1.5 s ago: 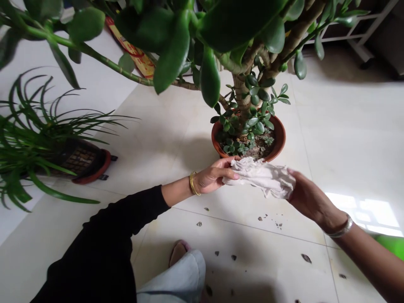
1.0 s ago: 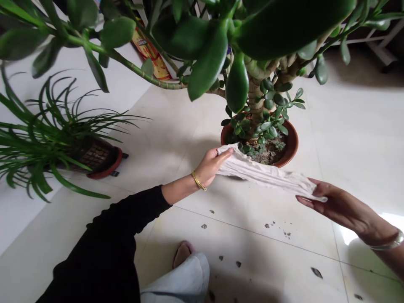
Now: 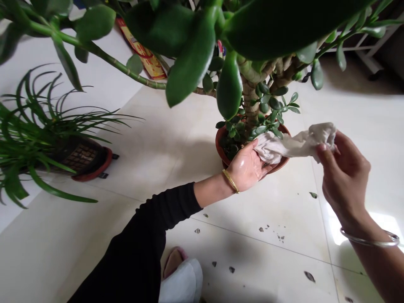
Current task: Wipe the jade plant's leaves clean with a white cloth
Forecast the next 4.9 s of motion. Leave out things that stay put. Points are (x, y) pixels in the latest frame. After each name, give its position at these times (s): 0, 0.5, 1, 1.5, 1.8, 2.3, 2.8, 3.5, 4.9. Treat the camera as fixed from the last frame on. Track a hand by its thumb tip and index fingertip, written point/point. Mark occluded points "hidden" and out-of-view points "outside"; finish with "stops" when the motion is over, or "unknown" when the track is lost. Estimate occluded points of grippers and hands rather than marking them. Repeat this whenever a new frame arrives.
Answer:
white cloth: (292, 146) (274, 138) (274, 138) (274, 143) (278, 160) (260, 147) (256, 142) (256, 141) (255, 131)
left hand: (260, 139)/(275, 135) (263, 134)/(277, 129) (260, 134)/(277, 126) (258, 136)/(275, 131) (255, 148)/(272, 145) (253, 139)/(270, 134) (252, 135)/(266, 131) (250, 134)/(263, 127) (250, 126)/(262, 114)
right hand: (318, 144)/(320, 129) (278, 148)/(267, 128) (281, 158)/(270, 139) (285, 165)/(270, 151) (305, 163)/(292, 160) (267, 163)/(266, 141) (261, 150)/(257, 134) (259, 151)/(257, 135) (254, 150)/(254, 121)

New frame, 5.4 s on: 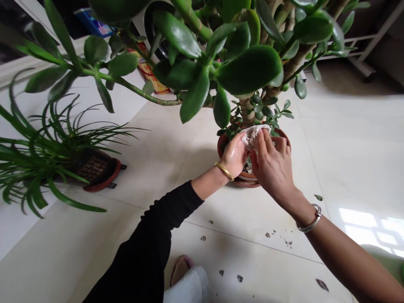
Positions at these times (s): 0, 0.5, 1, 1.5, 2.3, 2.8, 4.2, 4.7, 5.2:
white cloth: (254, 136) (254, 137) (249, 158) (246, 144) (247, 142) (250, 155) (255, 151) stops
left hand: (246, 131)/(262, 124) (245, 132)/(260, 124) (238, 149)/(251, 143) (242, 136)/(252, 128) (242, 136)/(255, 128) (241, 147)/(254, 141) (251, 142)/(258, 142) stops
right hand: (255, 152)/(255, 128) (252, 160)/(245, 140) (255, 174)/(257, 153) (252, 159)/(250, 138) (253, 154)/(250, 136) (255, 167)/(248, 158) (259, 158)/(255, 142) (263, 162)/(257, 147) (257, 160)/(252, 144)

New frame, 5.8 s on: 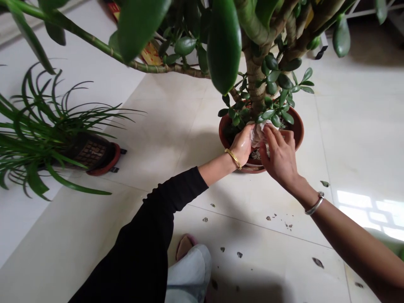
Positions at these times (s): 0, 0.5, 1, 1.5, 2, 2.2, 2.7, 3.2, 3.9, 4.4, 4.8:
white cloth: (259, 134) (260, 157) (263, 142) (261, 140) (279, 144) (276, 141) (273, 140) (272, 142) (264, 146) (260, 143) (258, 143)
left hand: (255, 123)/(266, 119) (248, 149)/(261, 146) (256, 134)/(269, 131) (254, 134)/(266, 131) (271, 148)/(280, 141) (273, 146)/(281, 137) (270, 139)/(277, 131) (268, 139)/(276, 134) (262, 141)/(273, 136) (259, 132)/(271, 129) (258, 135)/(271, 128)
right hand: (261, 145)/(259, 126) (268, 169)/(269, 153) (271, 154)/(264, 131) (269, 156)/(258, 140) (288, 153)/(289, 129) (284, 149)/(277, 127) (274, 148)/(268, 129) (274, 146)/(268, 127) (267, 159)/(262, 139) (265, 149)/(258, 135) (266, 149)/(256, 136)

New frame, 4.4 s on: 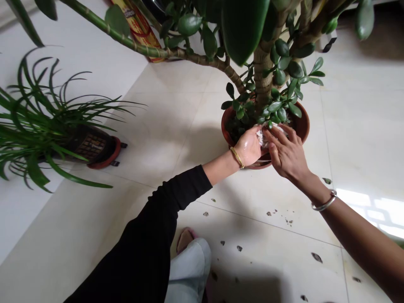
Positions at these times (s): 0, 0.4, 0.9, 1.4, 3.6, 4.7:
white cloth: (263, 137) (262, 138) (265, 139) (256, 133) (312, 113) (303, 90)
left hand: (263, 127)/(276, 123) (262, 129)/(275, 122) (262, 133)/(274, 131) (255, 124)/(265, 124) (232, 108)/(230, 102) (275, 73)/(264, 72)
right hand: (269, 144)/(261, 130) (270, 144)/(260, 131) (275, 153)/(262, 138) (255, 147)/(256, 124) unknown

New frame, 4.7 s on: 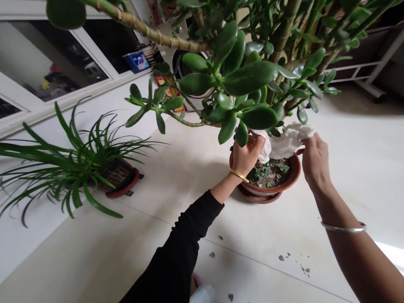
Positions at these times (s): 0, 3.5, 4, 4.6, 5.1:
white cloth: (283, 142) (273, 144) (268, 145) (270, 144) (285, 150)
right hand: (299, 133)/(294, 144) (282, 128)/(281, 138) (276, 128)/(276, 133) (280, 130)/(278, 136) (295, 150)/(292, 147)

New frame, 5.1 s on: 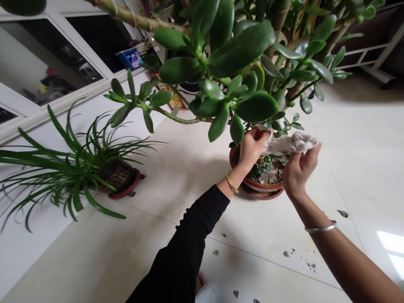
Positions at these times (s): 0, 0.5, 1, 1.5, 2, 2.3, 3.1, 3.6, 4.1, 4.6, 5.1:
white cloth: (287, 144) (290, 145) (291, 150) (274, 192) (269, 192) (271, 192) (268, 200) (280, 171) (270, 169) (276, 172) (261, 174)
left hand: (269, 131)/(268, 134) (270, 126)/(269, 132) (268, 136)/(268, 139) (264, 202)/(266, 202) (256, 197)/(261, 198) (259, 195)/(264, 198) (270, 206)/(264, 211) (254, 165)/(262, 161) (258, 175)/(265, 163) (260, 172)/(266, 162) (257, 171)/(265, 160)
right hand: (299, 144)/(295, 141) (302, 144)/(296, 144) (310, 152)/(301, 151) (282, 190)/(280, 189) (279, 192)/(274, 186) (282, 190)/(276, 185) (270, 202)/(263, 195) (282, 177)/(281, 168) (271, 171)/(267, 169) (277, 173)/(276, 168) (266, 176)/(260, 173)

